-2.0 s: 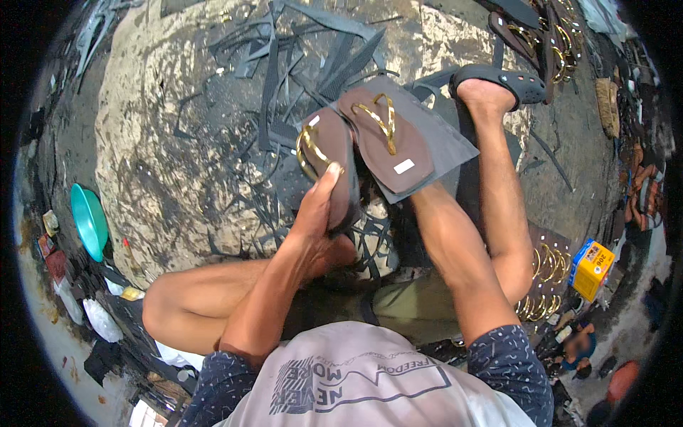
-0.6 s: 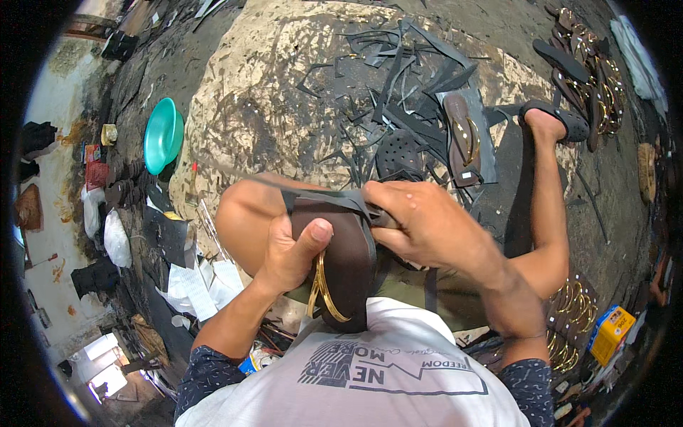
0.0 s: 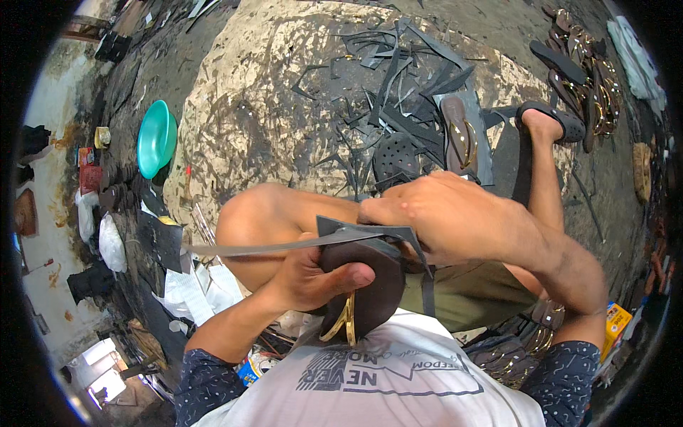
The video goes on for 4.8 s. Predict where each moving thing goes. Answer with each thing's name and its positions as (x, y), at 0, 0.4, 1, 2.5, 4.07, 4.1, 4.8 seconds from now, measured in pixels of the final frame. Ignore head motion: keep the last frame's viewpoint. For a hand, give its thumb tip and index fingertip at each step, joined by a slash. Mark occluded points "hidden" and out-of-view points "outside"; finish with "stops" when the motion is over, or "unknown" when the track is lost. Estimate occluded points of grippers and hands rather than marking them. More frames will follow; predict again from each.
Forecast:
brown flip-flop with gold straps: (361, 283) (393, 239) (310, 204) (324, 267) (320, 165) (313, 172) (305, 191)
long knife with wooden handle: (336, 239) (466, 89) (372, 225) (364, 225) hidden hidden (345, 206)
left hand: (369, 274)/(378, 248) (241, 246)/(312, 214) (309, 212)/(341, 201) (299, 201)/(327, 210) (352, 166)/(364, 164) (347, 167)/(361, 166) (326, 206)/(346, 192)
right hand: (398, 236)/(376, 219) (453, 209)/(447, 154) (409, 257)/(400, 234) (387, 244)/(386, 226) (396, 229)/(393, 194) (392, 225)/(391, 196) (392, 236)/(388, 208)

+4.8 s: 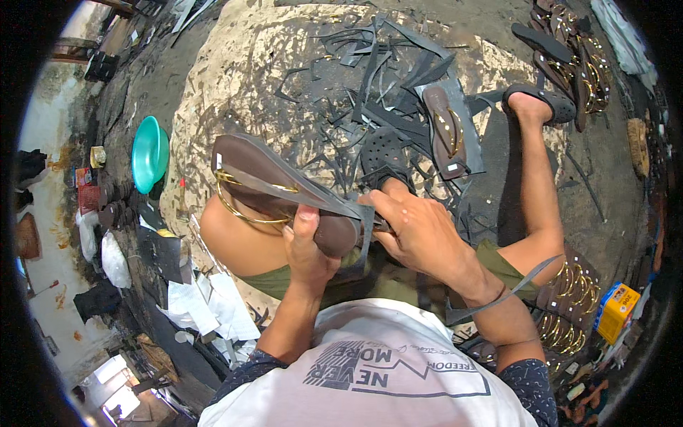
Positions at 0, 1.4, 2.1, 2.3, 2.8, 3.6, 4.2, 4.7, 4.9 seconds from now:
brown flip-flop with gold straps: (446, 130) (451, 130) (305, 175) (292, 208) (292, 214) (291, 221) (307, 263) (308, 279) (324, 290)
long knife with wooden handle: (326, 206) (561, 172) (392, 209) (365, 209) (342, 170) (297, 96) (356, 220) (314, 237) (312, 245)
wide gray rubber offcut: hidden hidden hidden hidden (333, 171) (392, 83) stops
left hand: (304, 207)/(326, 191) (443, 133)/(423, 127) (290, 142)/(307, 141) (275, 181)/(290, 173) (304, 207)/(291, 192) (312, 236)/(303, 214) (302, 208)/(323, 209) (333, 258)/(341, 247) (357, 271)/(357, 259)
right hand: (375, 232)/(368, 204) (538, 174)/(539, 161) (416, 242)/(418, 220) (392, 237)/(389, 214) (359, 220)/(354, 200) (276, 126)/(284, 130) (381, 241)/(380, 217) (379, 244)/(360, 217) (371, 241)/(352, 221)

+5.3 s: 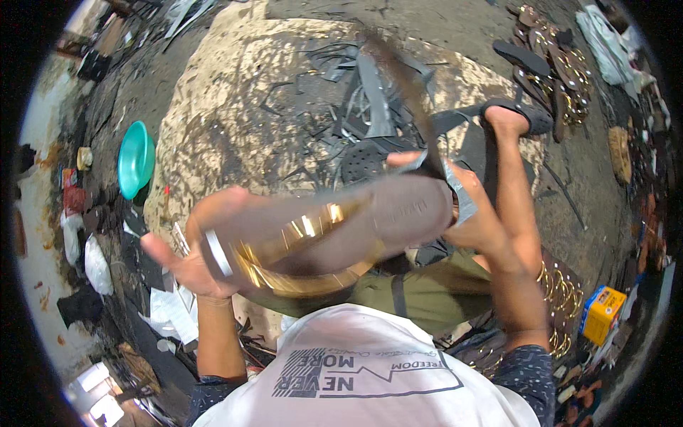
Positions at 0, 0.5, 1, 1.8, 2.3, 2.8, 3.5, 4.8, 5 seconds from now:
brown flip-flop with gold straps: (326, 235) (279, 195) (271, 193) (301, 231) (302, 268) (303, 269) (334, 288) (292, 206) (298, 220)
long knife with wooden handle: (422, 117) (352, 234) (266, 170) (387, 146) (335, 244) (286, 193) (337, 263) (356, 229) (347, 217)
left hand: (170, 242)/(262, 195) (277, 201)/(305, 199) (273, 204)/(298, 195) (266, 180)/(281, 172) (266, 203)/(287, 202) (287, 218)/(304, 209) (356, 291)/(347, 263) (280, 203)/(314, 194) (293, 224)/(318, 213)
right hand: (405, 218)/(388, 168) (370, 256)/(370, 231) (298, 194)/(294, 170) (352, 200)/(359, 179) (361, 265)/(354, 245) (320, 222)/(316, 193) (397, 262)/(384, 243) (373, 256)/(375, 237) (351, 240)/(350, 216)

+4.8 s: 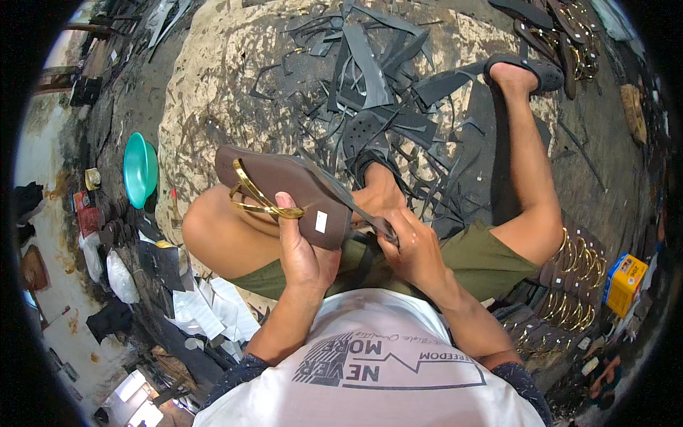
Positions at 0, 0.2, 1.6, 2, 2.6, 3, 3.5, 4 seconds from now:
brown flip-flop with gold straps: (284, 195) (295, 208) hidden hidden hidden hidden hidden hidden
long knife with wooden handle: (357, 210) (345, 200) (577, 178) (452, 194) (443, 212) stops
rubber sheet with a row of brown flip-flops: (574, 259) (574, 259) (574, 259) (574, 259) (597, 274) hidden (438, 86) (459, 55)
left hand: (269, 195)/(307, 179) (289, 213)/(317, 197) (347, 169)/(358, 158) (367, 175)/(372, 162) (345, 161)/(363, 152) (371, 141)/(413, 119) (360, 142)/(363, 137) (408, 123)/(410, 92)
right hand: (381, 236)/(380, 217) (353, 222)/(350, 197) (618, 213)/(614, 190) (479, 247)/(494, 244) (597, 230)/(592, 226) (666, 220)/(647, 166) (416, 190)/(463, 156) (425, 148)/(421, 145)

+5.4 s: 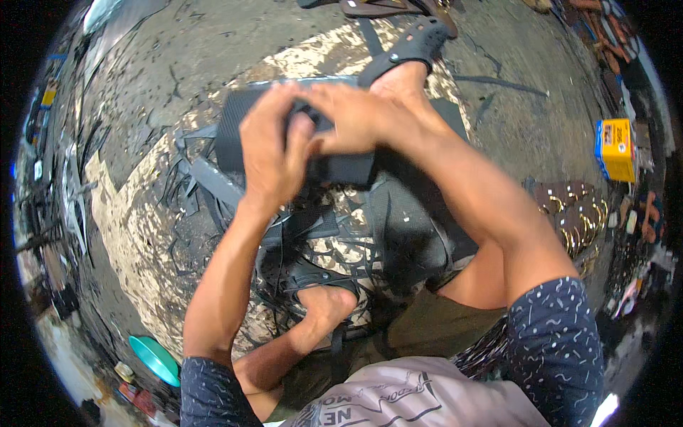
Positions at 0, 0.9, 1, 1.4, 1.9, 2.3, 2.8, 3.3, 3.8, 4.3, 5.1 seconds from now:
long knife with wooden handle: (408, 213) (408, 213) (408, 213) (413, 202) (419, 188) (455, 187) (511, 187) (380, 222) (327, 207) (273, 135) (398, 224)
rubber sheet with a row of brown flip-flops: (293, 133) (260, 88) (207, 137) (371, 75) (471, 150) (470, 173) (462, 217) (455, 222) (465, 229) (474, 205) (457, 191)
left hand: (300, 112)/(289, 77) (167, 178)/(166, 173) (112, 205)/(122, 186) (163, 219)/(190, 176) (320, 213)/(328, 192) (321, 237)/(333, 238) (355, 278)/(367, 281) (359, 282)/(372, 294) (364, 297)/(369, 310) (293, 357)/(307, 339) (343, 205)/(344, 201)
right hand: (307, 147)/(297, 87) (266, 164)/(262, 165) (260, 158)/(268, 151) (425, 116)/(436, 102) (464, 226)/(481, 209) (461, 283)/(452, 267) (520, 306)/(522, 271) (406, 328)/(403, 304) (353, 283)/(353, 262) (279, 189)/(291, 190) (432, 325)/(433, 302)

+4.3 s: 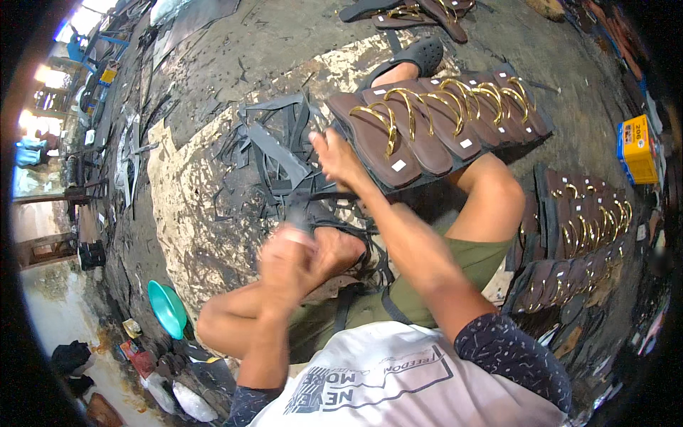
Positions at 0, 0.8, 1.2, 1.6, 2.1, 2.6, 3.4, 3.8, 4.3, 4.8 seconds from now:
long knife with wooden handle: (322, 128) (427, 220) (387, 222) (352, 196) (301, 157) (329, 268) (283, 305) (312, 296) (331, 261) (295, 239)
rubber sheet with a row of brown flip-flops: (443, 120) (446, 132) (425, 142) (421, 146) (419, 132) stops
brown flip-flop with gold straps: hidden (365, 169) (340, 188) (331, 192) (295, 236) (270, 320) (273, 336) (285, 339) (302, 326) (238, 273)
left hand: (289, 230)/(307, 230) (359, 143)/(364, 151) (331, 161)/(345, 165) (322, 169)/(330, 173) (284, 235)/(300, 228) (236, 284)/(262, 278) (264, 316)/(268, 296) (287, 327)/(290, 313) (295, 322)/(301, 300) (231, 272)/(246, 257)
right hand: (315, 133)/(324, 142) (426, 255)/(432, 241) (391, 231)/(400, 230) (360, 191)/(364, 182) (288, 168)/(294, 176) (337, 288)/(326, 266) (298, 297)/(271, 282) (319, 292)/(301, 280) (308, 283)/(278, 276) (322, 265)/(297, 246)

